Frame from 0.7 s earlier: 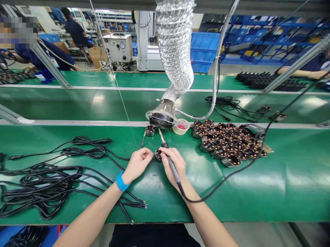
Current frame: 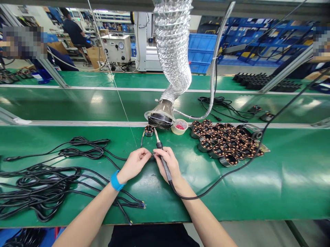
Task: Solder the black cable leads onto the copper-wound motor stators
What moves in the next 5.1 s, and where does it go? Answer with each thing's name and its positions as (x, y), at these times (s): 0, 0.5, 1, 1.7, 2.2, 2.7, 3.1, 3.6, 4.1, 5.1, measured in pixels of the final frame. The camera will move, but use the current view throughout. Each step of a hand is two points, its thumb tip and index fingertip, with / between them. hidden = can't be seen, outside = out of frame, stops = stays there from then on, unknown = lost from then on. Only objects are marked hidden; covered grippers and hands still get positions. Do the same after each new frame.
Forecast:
grey soldering iron: (164, 163) (186, 164) (189, 170) (188, 169) (188, 170) (189, 170) stops
right hand: (158, 156)/(153, 150) (174, 154)/(168, 153) (181, 160)/(169, 167) (178, 159)/(167, 167) (180, 160)/(168, 166) (181, 160)/(168, 166) stops

